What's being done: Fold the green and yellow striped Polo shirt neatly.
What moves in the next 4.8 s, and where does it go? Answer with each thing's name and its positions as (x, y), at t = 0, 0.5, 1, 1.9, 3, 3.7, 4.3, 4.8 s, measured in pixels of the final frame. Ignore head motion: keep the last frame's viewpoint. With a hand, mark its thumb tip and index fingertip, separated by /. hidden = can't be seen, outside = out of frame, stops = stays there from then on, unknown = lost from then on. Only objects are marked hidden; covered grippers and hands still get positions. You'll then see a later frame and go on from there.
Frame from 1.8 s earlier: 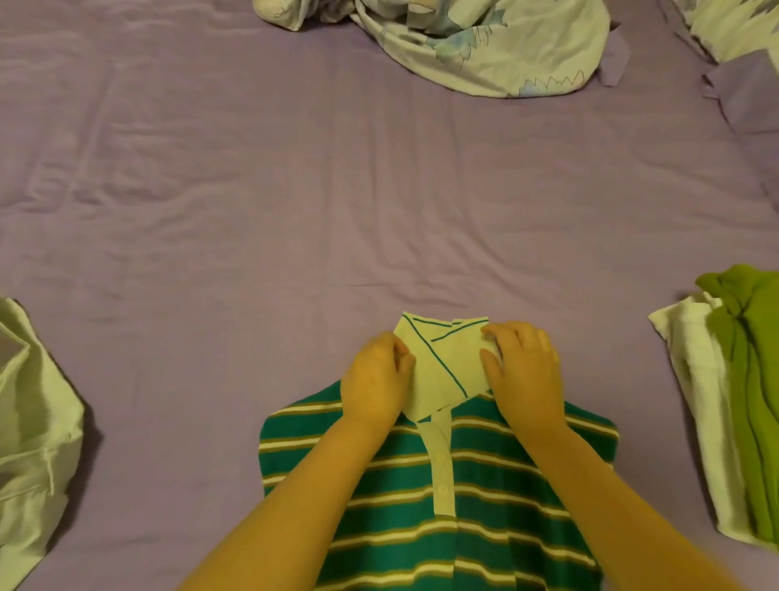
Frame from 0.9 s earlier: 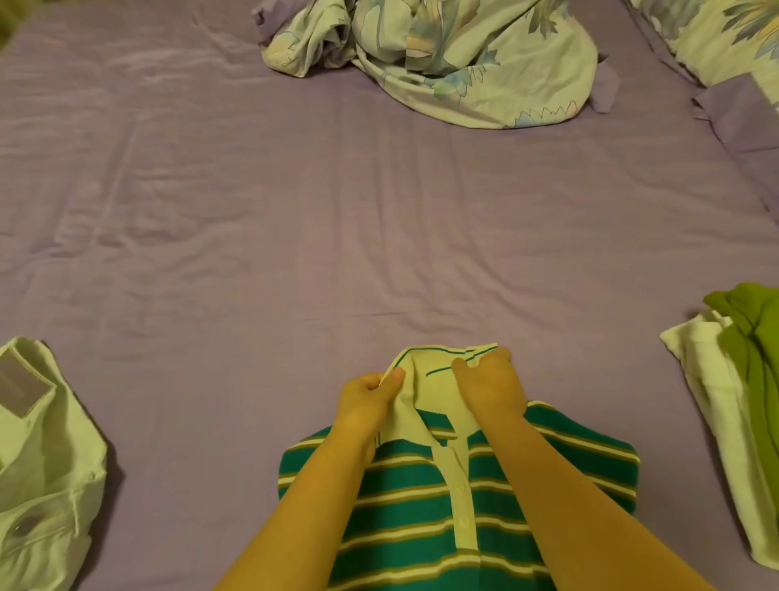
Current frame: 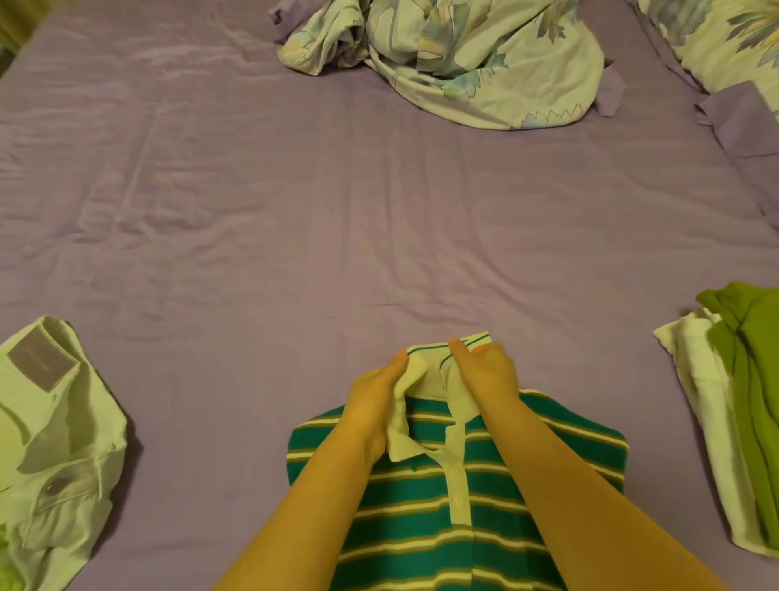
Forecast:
green and yellow striped polo shirt: (453, 514) (454, 518) (461, 542) (457, 542) (458, 533) stops
left hand: (406, 350)/(421, 366) (388, 353)/(408, 370) (399, 377)/(410, 390) (409, 401)/(391, 410) (437, 387)/(441, 382) (398, 362)/(397, 369) (383, 367)/(382, 356) (434, 387)/(438, 375)
right hand: (451, 336)/(472, 353) (487, 356)/(481, 358) (495, 393)/(509, 372) (506, 391)/(511, 402) (471, 389)/(463, 382) (437, 402)/(435, 404) (446, 428)/(448, 400) (473, 381)/(465, 365)

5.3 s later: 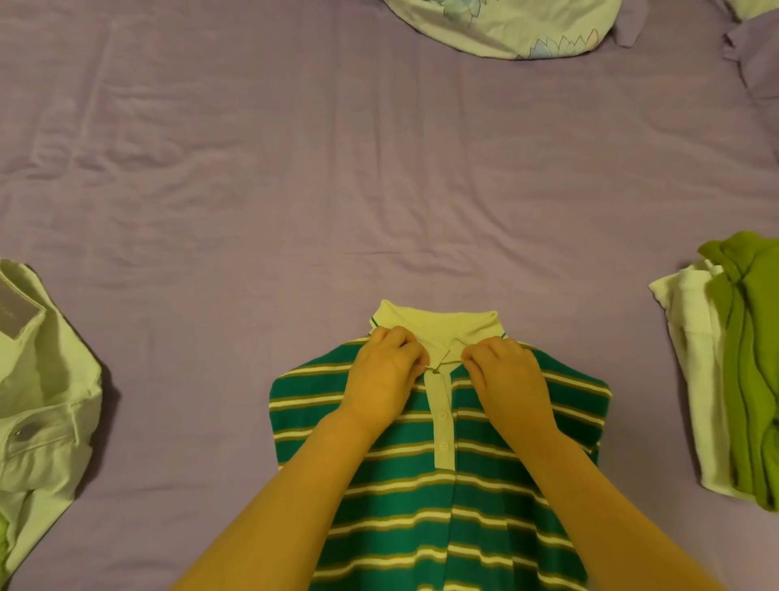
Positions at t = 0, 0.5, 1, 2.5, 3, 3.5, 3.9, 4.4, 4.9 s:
green and yellow striped polo shirt: (443, 481) (443, 485) (443, 480) (451, 533) (451, 541) (448, 577) (449, 575) (459, 480) (447, 435)
left hand: (423, 357)/(423, 354) (414, 381)/(414, 374) (413, 353)/(394, 306) outside/(346, 561) outside outside outside (366, 432)/(375, 421) (435, 400)/(431, 367)
right hand: (464, 364)/(462, 350) (458, 400)/(454, 384) (459, 363)/(480, 313) outside/(577, 561) outside outside outside (553, 424)/(541, 429) (462, 420)/(471, 368)

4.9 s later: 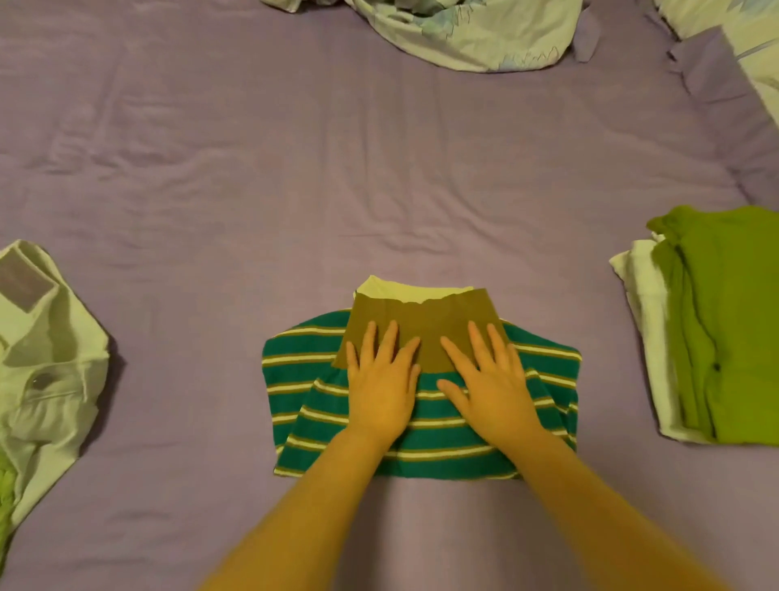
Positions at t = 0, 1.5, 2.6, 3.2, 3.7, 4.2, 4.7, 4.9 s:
green and yellow striped polo shirt: (426, 392) (436, 400) (509, 398) outside outside outside stops
left hand: (415, 360)/(412, 333) (342, 425)/(345, 381) (460, 356)/(463, 369) (737, 290)/(732, 280) (734, 369)/(707, 310) (752, 466)/(685, 408) outside outside
right hand: (439, 376)/(448, 332) (363, 374)/(363, 361) (531, 370)/(539, 370) outside outside outside outside outside

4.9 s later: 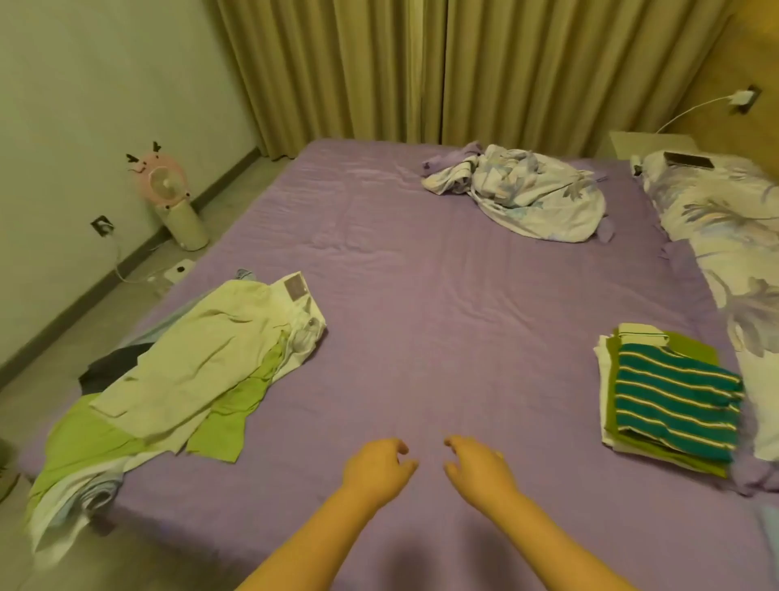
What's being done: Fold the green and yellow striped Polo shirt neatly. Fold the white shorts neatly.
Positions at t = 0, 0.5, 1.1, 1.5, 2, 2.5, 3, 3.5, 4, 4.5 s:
white shorts: (195, 356) (195, 356) (195, 356) (195, 356) (195, 356) (227, 347) (153, 310) (51, 253) (30, 247) outside
left hand: (415, 455)/(403, 442) (161, 576)/(166, 569) (90, 524)/(97, 526) (117, 411)/(121, 417) (176, 330)/(180, 337) (210, 324)/(211, 317) (155, 264)/(164, 264) (9, 168)/(14, 159) outside outside
right hand: (446, 452)/(444, 429) (232, 546)/(243, 517) (155, 491)/(167, 471) (182, 392)/(191, 383) (221, 340)/(232, 338) (239, 333)/(252, 334) (201, 290)/(217, 284) (102, 194)/(132, 162) (89, 152)/(88, 150) outside

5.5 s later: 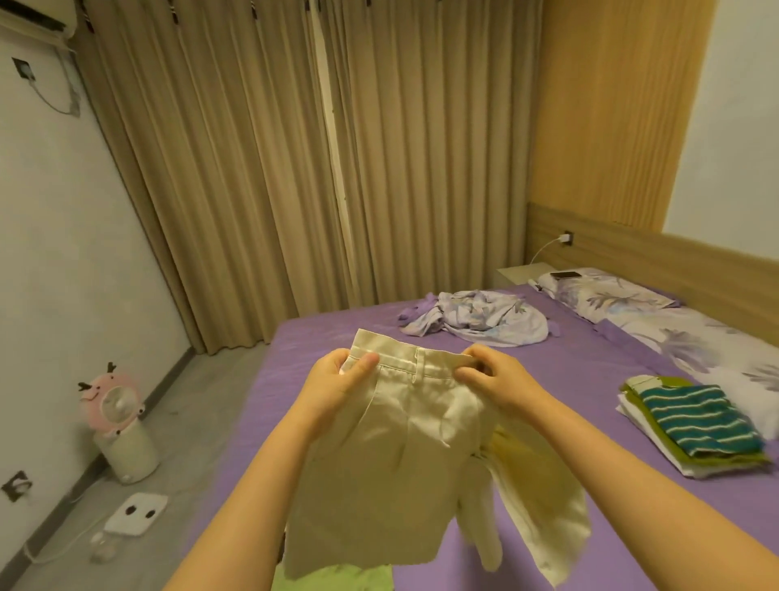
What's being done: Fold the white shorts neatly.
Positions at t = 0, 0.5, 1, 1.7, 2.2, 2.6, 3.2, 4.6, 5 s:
white shorts: (420, 457) (669, 545) (728, 503) (641, 522) (543, 525) (549, 537) (564, 539) (575, 575) (575, 581)
left hand: (373, 352)/(368, 373) (567, 405)/(562, 411) (635, 424)/(641, 432) (546, 443)/(555, 454) (480, 467)/(482, 474) (492, 481)/(490, 477) (545, 484)/(541, 483) (554, 533)/(553, 531) (554, 539)/(554, 541)
right hand: (454, 371)/(460, 373) (648, 395)/(637, 392) (722, 447)/(748, 437) (609, 438)/(620, 436) (524, 460)/(525, 462) (541, 462)/(537, 467) (573, 467)/(586, 470) (568, 532)/(557, 525) (564, 542)/(561, 531)

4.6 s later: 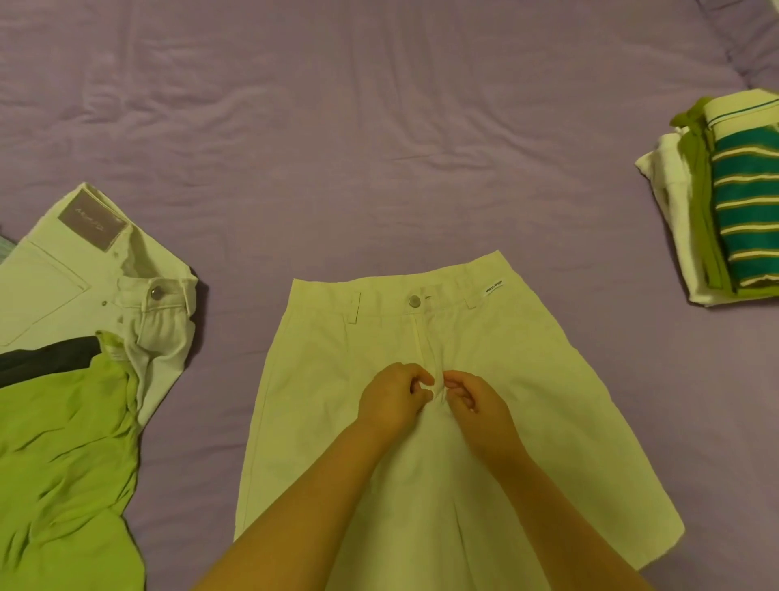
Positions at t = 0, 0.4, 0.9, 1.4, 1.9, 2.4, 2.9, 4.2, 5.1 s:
white shorts: (441, 439) (439, 442) (439, 429) (434, 422) (428, 410) stops
left hand: (430, 386)/(431, 376) (427, 391)/(425, 394) (406, 310)/(406, 315) (401, 308)/(400, 312) (409, 299)/(401, 297) (414, 290)/(396, 306) (404, 299)/(397, 308) (417, 300)/(415, 307) (414, 364)/(397, 310)
right hand: (451, 392)/(440, 374) (440, 399)/(442, 380) (435, 396)/(445, 382) (435, 385)/(442, 345) (422, 292)/(421, 268) (416, 295)/(411, 298) (418, 295)/(412, 288) (419, 290)/(412, 296) (432, 358)/(445, 318)

